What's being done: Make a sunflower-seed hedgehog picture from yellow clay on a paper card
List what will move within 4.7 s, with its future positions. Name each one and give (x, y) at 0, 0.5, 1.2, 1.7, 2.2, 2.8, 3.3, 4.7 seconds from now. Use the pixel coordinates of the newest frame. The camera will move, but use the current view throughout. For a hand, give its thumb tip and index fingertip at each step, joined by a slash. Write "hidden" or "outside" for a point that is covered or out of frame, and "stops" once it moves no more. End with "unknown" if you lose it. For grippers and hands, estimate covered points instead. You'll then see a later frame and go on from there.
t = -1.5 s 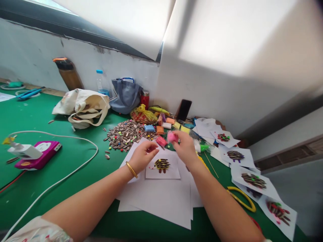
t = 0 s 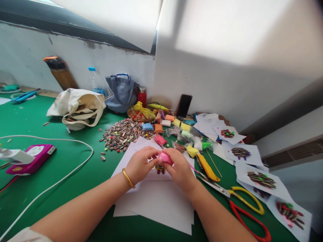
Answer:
pink clay in clear plastic wrapper: (165, 158) (166, 158) (165, 163) (168, 168) (170, 168) (170, 168) (170, 165) (166, 157)
left hand: (160, 160)/(162, 156) (159, 158)/(160, 154) (159, 157)/(160, 157) (162, 165)/(165, 161) (161, 167)/(168, 160) (162, 165)/(164, 164) (159, 161)/(164, 161) (157, 153)/(159, 148)
right hand: (162, 161)/(161, 152) (161, 163)/(163, 154) (163, 163)/(161, 162) (166, 161)/(164, 168) (170, 159)/(166, 167) (169, 160)/(164, 168) (170, 156)/(165, 164) (165, 158)/(165, 157)

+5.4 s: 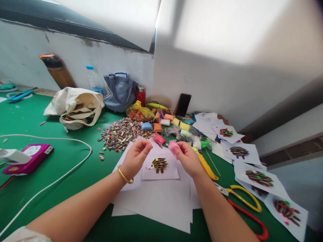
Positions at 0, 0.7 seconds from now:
left hand: (153, 146)/(151, 148) (160, 153)/(162, 157)
right hand: (173, 147)/(173, 148) (169, 156)/(165, 147)

